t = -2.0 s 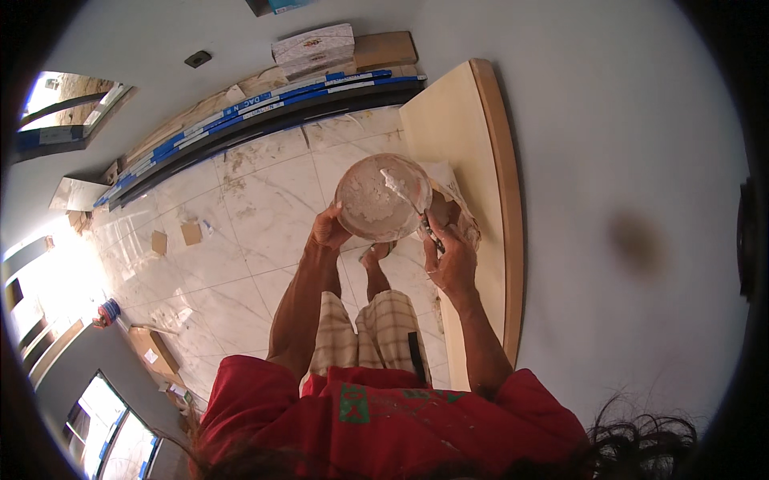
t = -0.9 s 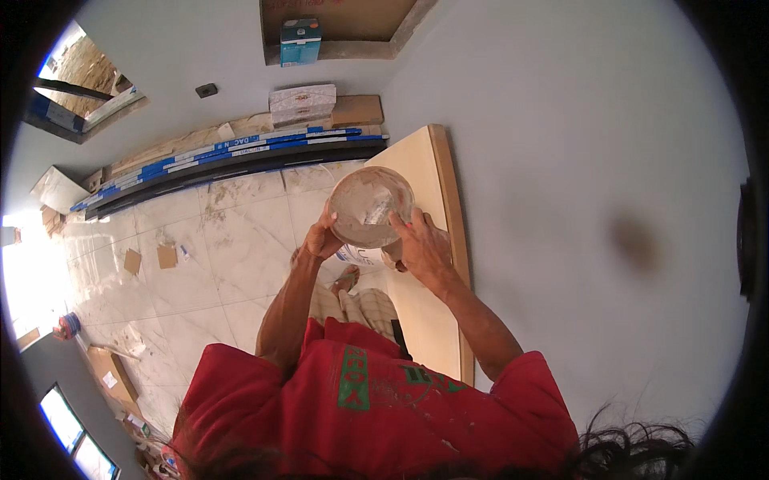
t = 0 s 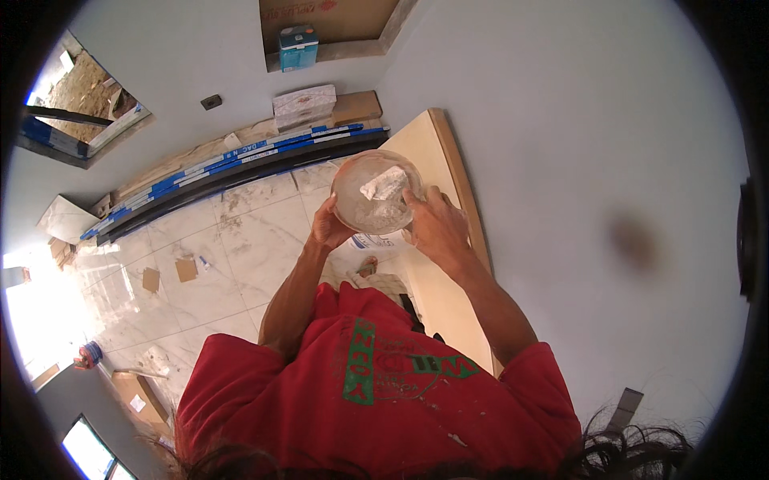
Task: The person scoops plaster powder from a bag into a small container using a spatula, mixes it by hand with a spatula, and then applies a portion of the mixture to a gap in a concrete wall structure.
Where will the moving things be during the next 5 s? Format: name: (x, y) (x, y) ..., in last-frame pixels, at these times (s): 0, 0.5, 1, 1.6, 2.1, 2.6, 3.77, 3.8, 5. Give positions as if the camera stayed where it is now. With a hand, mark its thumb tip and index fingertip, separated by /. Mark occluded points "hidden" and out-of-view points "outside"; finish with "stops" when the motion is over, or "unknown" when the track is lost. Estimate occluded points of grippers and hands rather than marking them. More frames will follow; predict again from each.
round plastic plaster container: (376, 192) (385, 203) (387, 205) (392, 204) (389, 204) (391, 204) (393, 208) (393, 207) (395, 193)
putty knife with black handle: (396, 190) (391, 196) (405, 220) (436, 209) (408, 216) (413, 195) (438, 204) (438, 205) (444, 219)
left hand: (334, 195)/(359, 184) (347, 204)/(371, 192) (348, 207)/(371, 195) (351, 204)/(375, 194) (354, 204)/(376, 193) (353, 203)/(375, 193) (353, 212)/(376, 197) (352, 211)/(376, 197) (354, 202)/(383, 186)
right hand: (419, 225)/(411, 194) (400, 225)/(397, 196) (421, 239)/(409, 219) (449, 225)/(445, 215) (424, 228)/(420, 222) (429, 226)/(429, 207) (455, 208)/(459, 207) (456, 211)/(461, 210) (458, 239)/(454, 225)

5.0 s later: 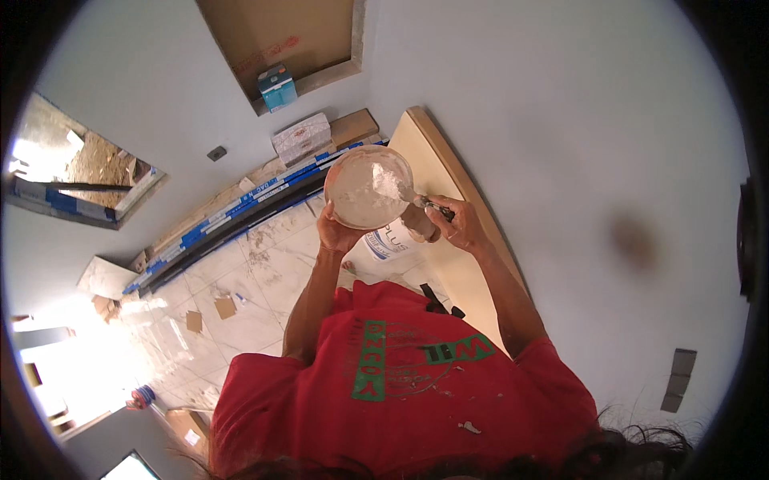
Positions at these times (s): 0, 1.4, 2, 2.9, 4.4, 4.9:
round plastic plaster container: (368, 187) (385, 175) (374, 180) (332, 201) (346, 217) (349, 214)
putty knife with black handle: (413, 197) (421, 196) (442, 186) (433, 221) (419, 228) (428, 232)
left hand: (330, 201)/(359, 184) (343, 182)/(372, 171) (331, 185)/(360, 176) (294, 206)/(313, 195) (310, 223)/(325, 212) (315, 229)/(326, 215)
right hand: (430, 211)/(428, 201) (437, 213)/(430, 203) (462, 204)/(449, 197) (439, 224)/(444, 219) (417, 226)/(417, 227) (435, 234)/(438, 236)

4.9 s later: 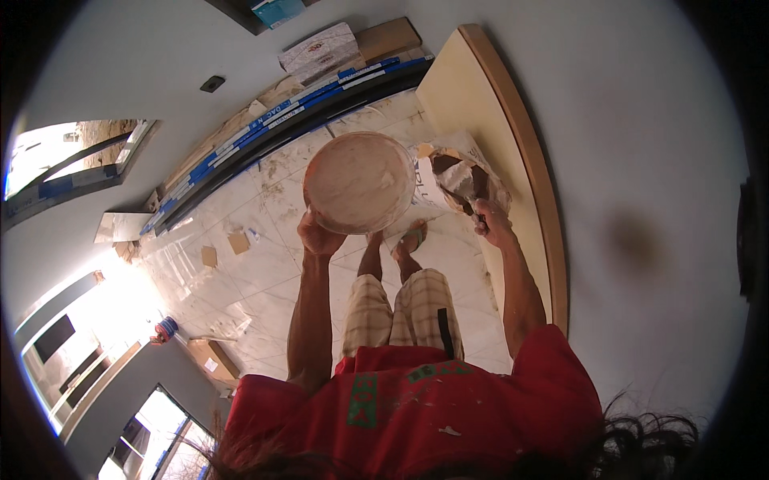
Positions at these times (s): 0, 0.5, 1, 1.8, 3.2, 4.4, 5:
round plastic plaster container: (359, 182) (373, 181) (389, 174) (402, 179) (437, 244) (485, 429) (508, 450)
putty knife with black handle: (469, 199) (475, 201) (501, 215) (472, 230) (461, 330) (467, 462) (493, 476)
left hand: (308, 209)/(329, 179) (323, 210)/(349, 179) (341, 196)/(366, 170) (338, 188)/(383, 160) (371, 232)/(423, 214) (488, 426)/(495, 414) (521, 445)/(518, 438)
right hand: (477, 203)/(480, 207) (486, 215)/(488, 220) (520, 239)/(511, 227) (483, 269)/(491, 242) (454, 361)/(474, 342) (457, 467)/(461, 462) outside/(488, 477)

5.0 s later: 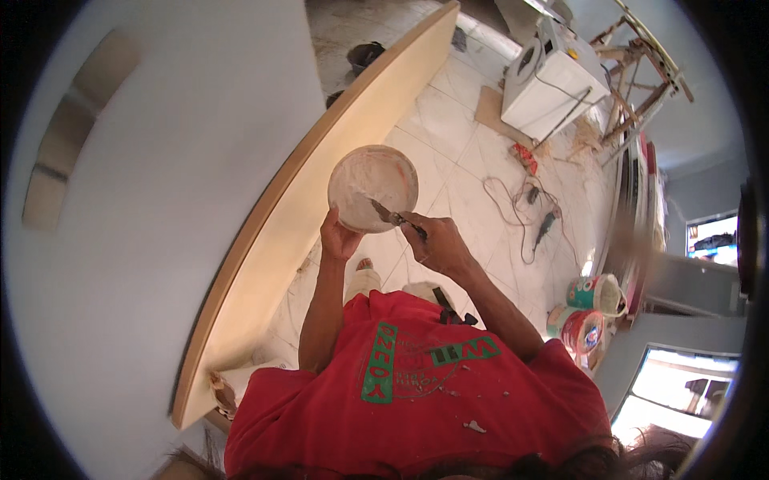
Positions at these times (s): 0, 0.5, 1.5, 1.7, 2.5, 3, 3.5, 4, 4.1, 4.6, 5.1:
round plastic plaster container: (373, 188) (407, 129) (453, 38) (453, 27) (454, 12) (480, 9) (481, 3) outside outside outside outside
putty knife with black handle: (394, 217) (450, 129) (482, 30) (476, 18) (468, 9) outside outside outside stops
left hand: (333, 206)/(350, 190) (374, 131)/(385, 127) (432, 33)/(438, 38) (431, 22)/(438, 27) (437, 7)/(444, 12) (465, 1)/(467, 7) outside/(471, 2) outside outside outside outside
right hand: (411, 228)/(406, 217) (464, 136)/(459, 132) (491, 36)/(488, 34) (483, 21)/(482, 21) (479, 14)/(476, 14) (513, 1)/(511, 2) outside outside stops

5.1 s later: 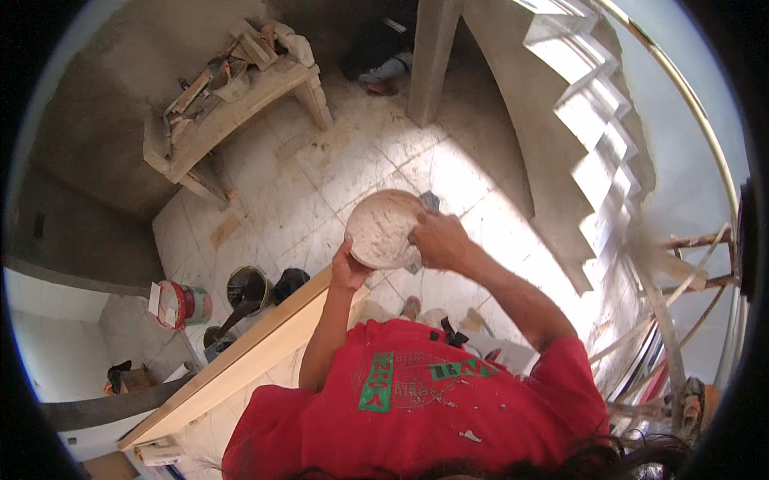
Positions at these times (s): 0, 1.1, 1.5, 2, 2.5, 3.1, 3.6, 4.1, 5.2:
round plastic plaster container: (386, 229) (371, 155) (393, 134) (371, 116) (277, 78) (237, 96) (196, 110) (189, 121) (198, 128)
putty knife with black handle: (417, 236) (417, 155) (437, 129) (415, 106) (317, 67) (265, 83) (221, 98) (211, 118) (217, 126)
left hand: (347, 236)/(366, 224) (338, 186)/(348, 170) (363, 162)/(371, 144) (350, 147)/(359, 137) (263, 116)/(268, 116) (236, 150)/(235, 160) (205, 139)/(208, 146) (191, 212)/(198, 215) (185, 205)/(191, 210)
right hand: (428, 249)/(420, 242) (421, 193)/(416, 166) (423, 155)/(406, 148) (404, 132)/(390, 126) (315, 96)/(315, 97) (264, 104)/(260, 106) (221, 118)/(218, 120) (213, 137)/(213, 136) (220, 141)/(218, 144)

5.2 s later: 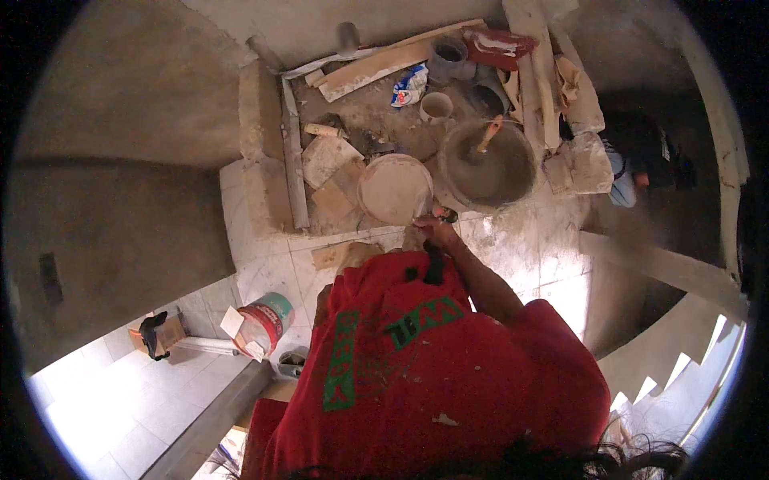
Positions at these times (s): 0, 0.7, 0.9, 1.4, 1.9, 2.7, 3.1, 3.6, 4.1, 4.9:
putty knife with black handle: (434, 209) (445, 210) (445, 210) (445, 210) (445, 210) (455, 206) (461, 205) (451, 195) (416, 178) (377, 156)
small blue and white packet: (410, 86) (410, 86) (410, 86) (410, 86) (408, 75) (403, 153) (450, 205) (494, 223) (483, 210) (442, 201)
left hand: (330, 286)/(333, 284) (336, 287)/(338, 283) (337, 293)/(336, 286) (317, 310)/(322, 306) (329, 302)/(331, 297) (393, 159)/(418, 151) (448, 233)/(447, 194) (469, 217)/(481, 202) (403, 178)/(405, 166) (362, 160)/(362, 148)
right hand: (420, 216)/(414, 216) (466, 245)/(477, 245) (453, 181)/(466, 184) (421, 85)/(428, 85) (418, 83)/(420, 75) (414, 157)/(419, 144) (467, 178)/(462, 177) (507, 210)/(503, 199) (485, 203)/(487, 194) (432, 197)/(447, 174)

